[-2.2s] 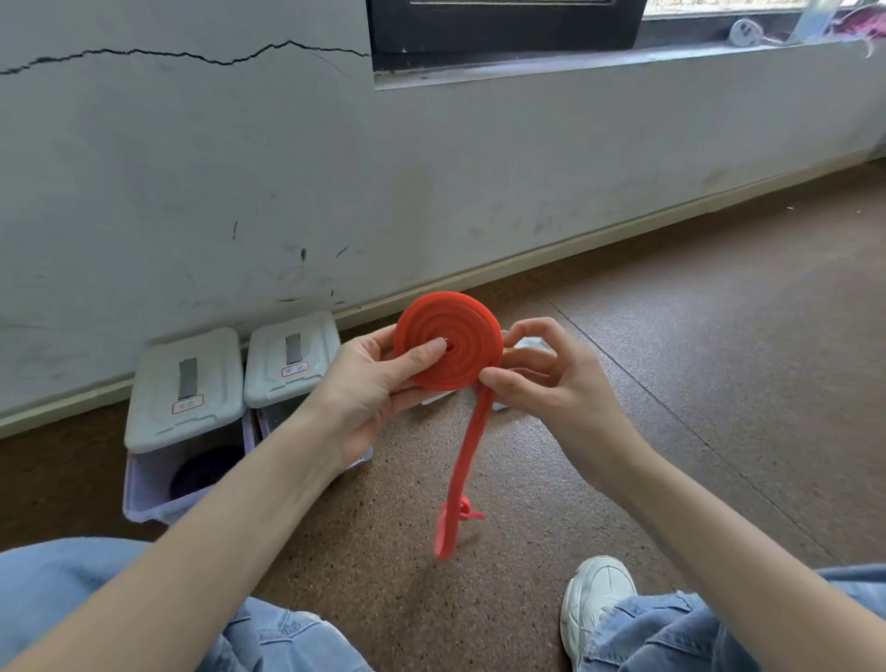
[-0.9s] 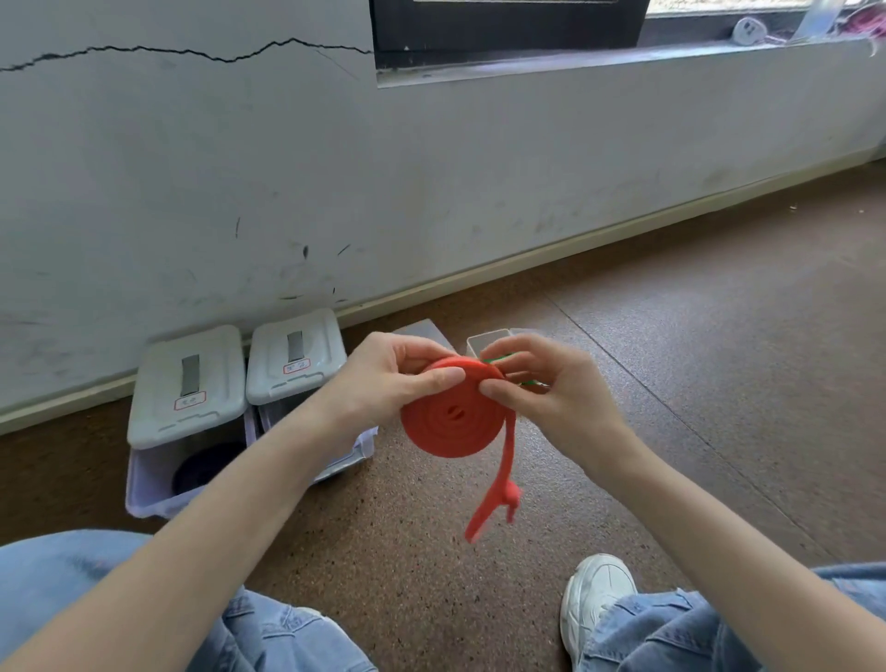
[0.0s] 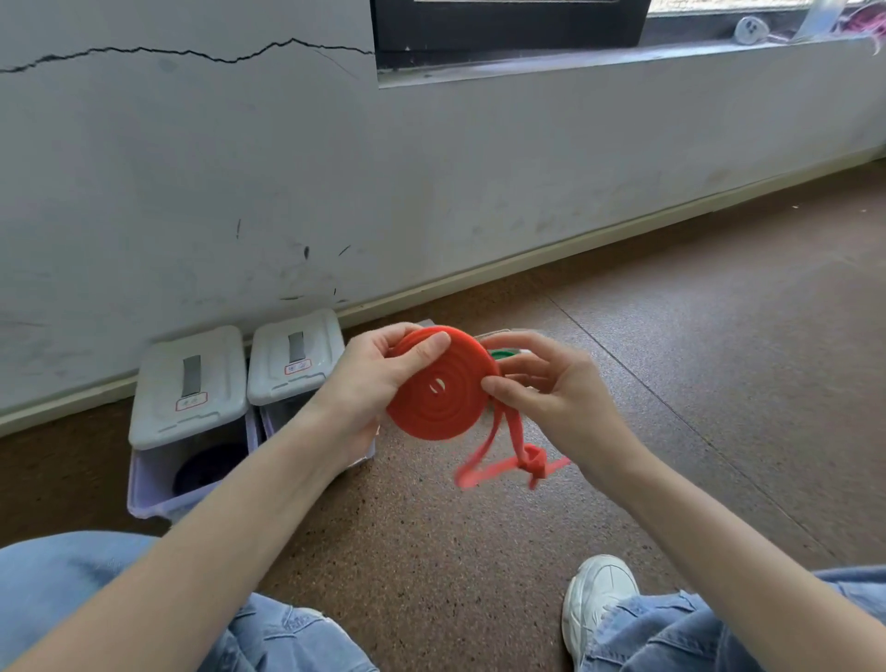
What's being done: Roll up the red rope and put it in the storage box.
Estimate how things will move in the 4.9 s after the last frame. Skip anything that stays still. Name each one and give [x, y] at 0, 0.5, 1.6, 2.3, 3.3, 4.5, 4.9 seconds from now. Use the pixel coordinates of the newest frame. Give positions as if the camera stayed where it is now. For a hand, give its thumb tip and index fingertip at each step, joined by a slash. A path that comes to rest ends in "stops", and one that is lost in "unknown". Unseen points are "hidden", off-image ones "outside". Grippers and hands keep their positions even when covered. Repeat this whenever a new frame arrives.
red rope: [440, 385] [459, 397] [448, 352] [434, 396] [442, 404] [470, 392] [477, 391]
frosted plastic box with hinged lid: [418, 338] [418, 338] [418, 338] [418, 338] [418, 338] [431, 350] [438, 373]
left hand: [449, 338]/[453, 340] [454, 358]/[470, 357] [434, 321]/[449, 315] [444, 322]/[454, 351] [453, 358]/[450, 356] [429, 355]/[411, 366] [432, 404]/[428, 401]
right hand: [480, 384]/[475, 351] [492, 368]/[481, 343] [492, 363]/[514, 353] [490, 393]/[486, 370] [483, 422]/[480, 390] [482, 388]/[475, 374] [489, 389]/[481, 375]

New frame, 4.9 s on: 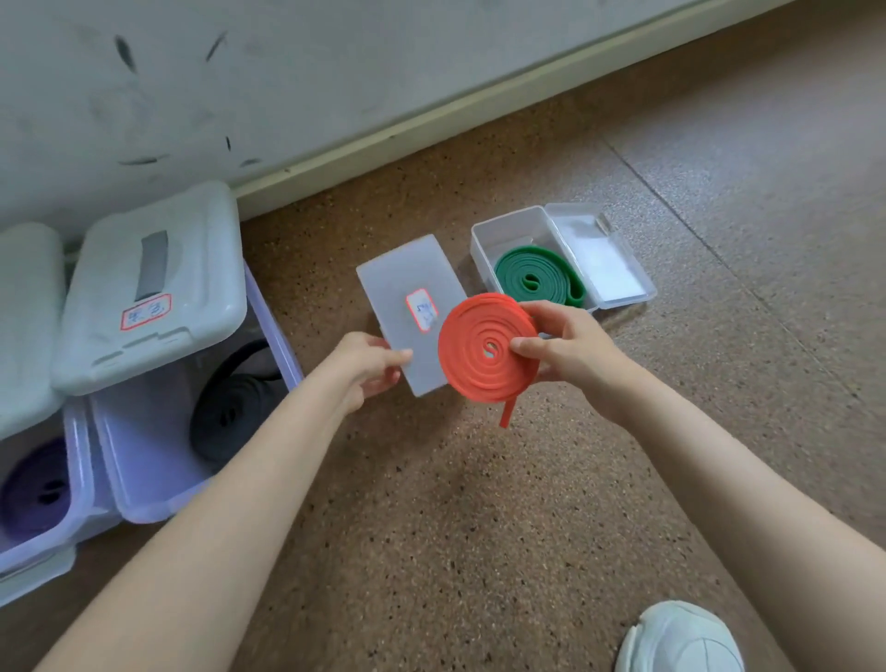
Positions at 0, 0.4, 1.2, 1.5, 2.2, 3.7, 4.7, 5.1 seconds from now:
red rope: [489, 348] [492, 411] [493, 273] [502, 329] [443, 363] [463, 420] [479, 427] [482, 442]
frosted plastic box with hinged lid: [417, 313] [435, 379] [457, 380] [461, 384] [450, 382] [469, 425] [484, 433] [488, 449]
left hand: [411, 357]/[404, 350] [419, 383]/[393, 382] [522, 401]/[512, 348] [427, 433]/[429, 408] [394, 372]/[396, 364] [436, 409]/[442, 374] [425, 408]/[428, 394] [431, 450]/[427, 449]
right hand: [512, 345]/[497, 315] [514, 400]/[493, 377] [533, 291]/[513, 253] [532, 333]/[528, 295] [464, 344]/[438, 318] [482, 400]/[465, 382] [495, 406]/[469, 387] [486, 420]/[469, 410]

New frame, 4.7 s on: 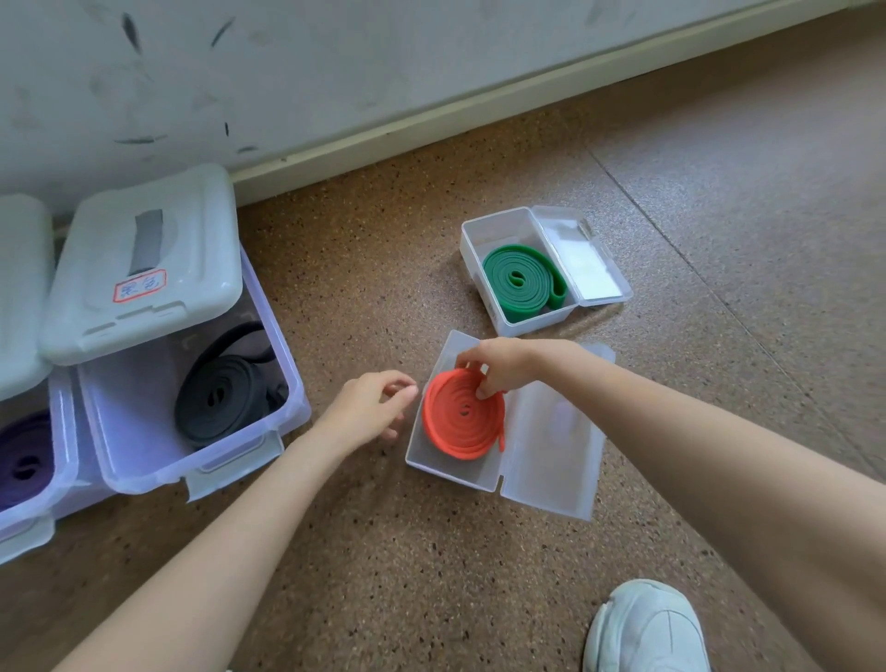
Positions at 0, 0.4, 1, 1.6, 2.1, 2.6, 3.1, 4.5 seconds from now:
red rope: [464, 413] [466, 427] [444, 421] [446, 412] [446, 414] [448, 421] stops
frosted plastic box with hinged lid: [468, 418] [472, 434] [453, 415] [454, 413] [462, 416] [463, 421] [462, 423] [468, 441]
left hand: [413, 392]/[416, 380] [416, 433]/[413, 432] [404, 439]/[397, 443] [417, 434]/[401, 422] [421, 402]/[416, 379] [441, 408]/[429, 360] [437, 434]/[413, 390] [431, 400]/[426, 367]
right hand: [479, 392]/[455, 375] [471, 405]/[454, 397] [401, 423]/[415, 393] [447, 379]/[436, 352] [476, 430]/[467, 414] [440, 408]/[434, 365] [443, 416]/[432, 394] [484, 464]/[474, 453]

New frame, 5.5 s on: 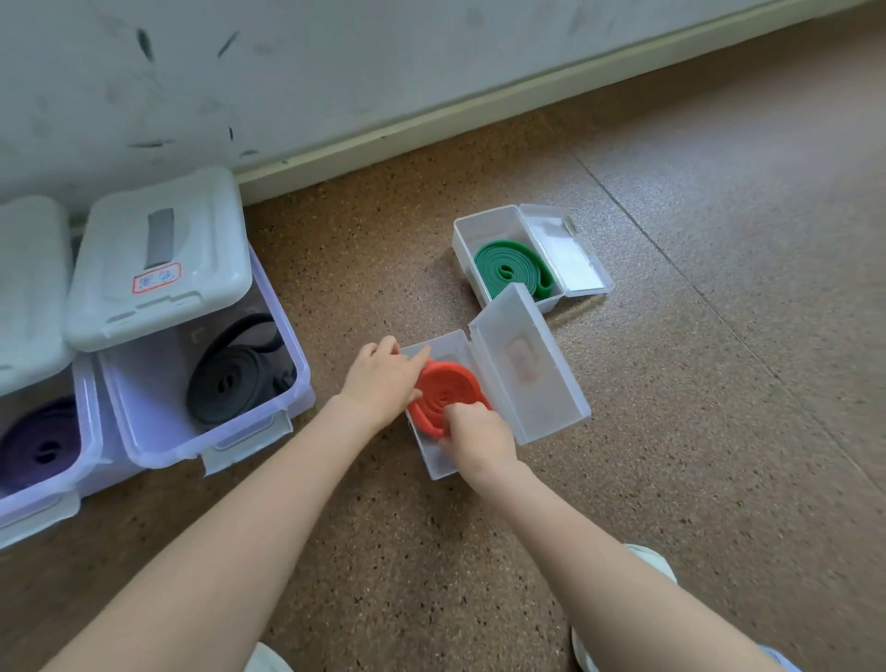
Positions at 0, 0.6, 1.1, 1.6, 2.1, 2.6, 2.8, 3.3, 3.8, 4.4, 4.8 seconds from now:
red rope: [446, 395] [442, 416] [434, 386] [454, 382] [431, 499] [394, 431] [383, 395] [388, 346] [415, 380] [433, 376] [445, 391]
frosted plastic box with hinged lid: [455, 399] [454, 408] [448, 413] [465, 420] stops
left hand: [421, 386]/[428, 340] [415, 392]/[399, 343] [424, 413]/[395, 347] [434, 362]/[424, 358] [433, 429]/[444, 415] [398, 384]/[411, 377] [380, 354]/[391, 348] [376, 314]/[375, 304] [395, 345]/[391, 337] [414, 358]/[412, 351] [432, 369]/[421, 361]
right hand: [447, 426]/[448, 422] [458, 413]/[450, 374] [421, 372]/[428, 360] [438, 346]/[434, 342] [435, 327]/[472, 363] [470, 318]/[494, 339] [473, 355]/[473, 356] [474, 339]/[482, 331] [437, 407]/[434, 416] [458, 423]/[456, 419] [457, 410]/[460, 408]

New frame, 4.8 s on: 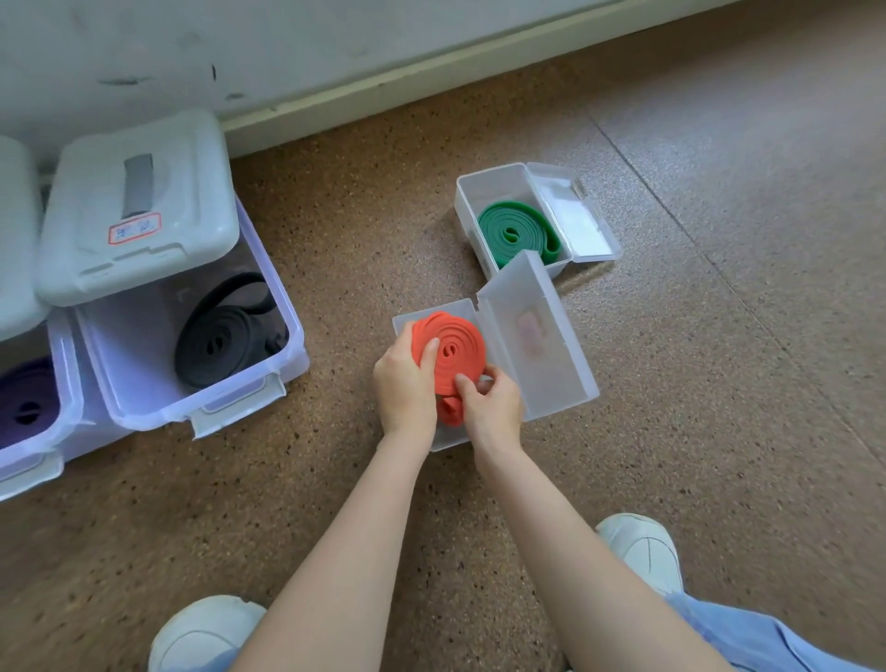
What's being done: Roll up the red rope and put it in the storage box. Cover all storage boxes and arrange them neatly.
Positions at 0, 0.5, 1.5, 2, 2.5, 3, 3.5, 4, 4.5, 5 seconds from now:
red rope: [448, 353] [467, 353] [452, 374] [452, 374] hidden hidden hidden hidden hidden hidden
frosted plastic box with hinged lid: [460, 374] [460, 374] [478, 380] [479, 373] [473, 365] [453, 351] [409, 253] [401, 252] stops
left hand: [432, 334]/[421, 325] [441, 345]/[438, 312] [419, 373]/[429, 324] [413, 355]/[422, 362] [431, 361]/[426, 368] [439, 390]/[431, 377] [391, 256]/[370, 215] [479, 201]/[482, 213] [473, 218]/[460, 217] [287, 243]/[303, 224]
right hand: [457, 377]/[460, 375] [479, 373]/[485, 379] [563, 326]/[547, 300] [469, 413]/[483, 383] [461, 448]/[466, 418] [472, 408]/[506, 353] [506, 256]/[525, 270] [637, 203]/[591, 207] [499, 253]/[526, 244] [409, 213]/[408, 204]

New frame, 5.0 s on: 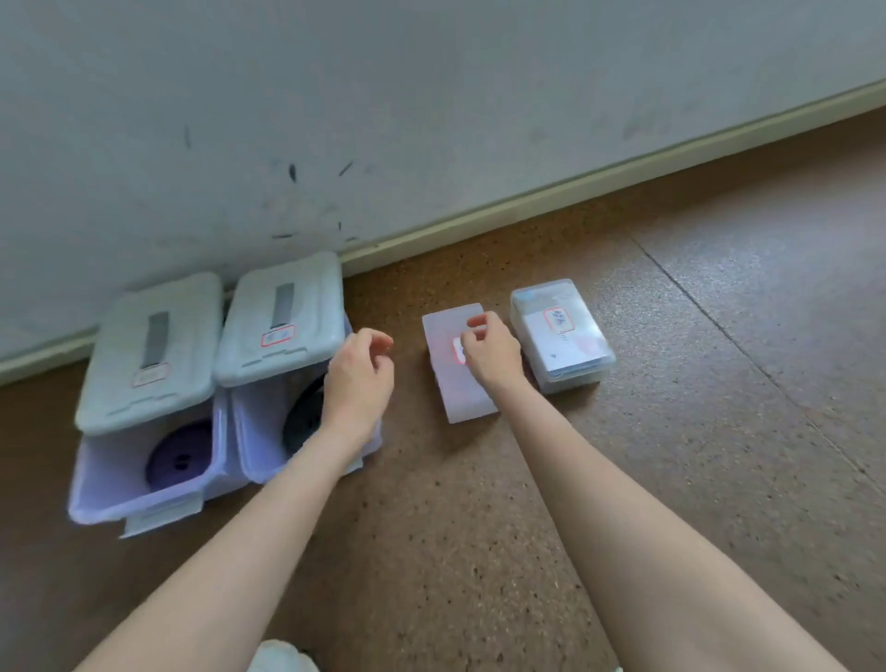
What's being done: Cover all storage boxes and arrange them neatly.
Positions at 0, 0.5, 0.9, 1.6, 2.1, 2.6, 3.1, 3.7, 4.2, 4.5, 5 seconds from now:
grey lid with handle: [282, 316] [301, 319] [321, 314] [316, 381] [308, 383] [298, 382] [315, 385] [306, 381] stops
grey lid with handle: [152, 351] [152, 351] [152, 351] [152, 351] [152, 351] [152, 351] [152, 351] [184, 347] [186, 408] [193, 409] [188, 441]
left hand: [377, 354]/[389, 340] [242, 361]/[242, 348] [211, 374]/[215, 359] [251, 424]/[240, 390] [268, 447]/[253, 403] [255, 394]/[248, 358] [284, 368]/[277, 346] [108, 379]/[93, 378] [89, 466]/[63, 441] [112, 469]/[71, 440] [136, 517]/[60, 476]
right hand: [466, 332]/[467, 323] [311, 320]/[341, 306] [354, 316]/[358, 285] [352, 395]/[359, 367] [329, 476]/[278, 409] [292, 413]/[285, 384] [278, 316]/[296, 298] [163, 384]/[191, 340] [169, 472]/[188, 408] [181, 471]/[192, 414] [160, 556]/[121, 496]

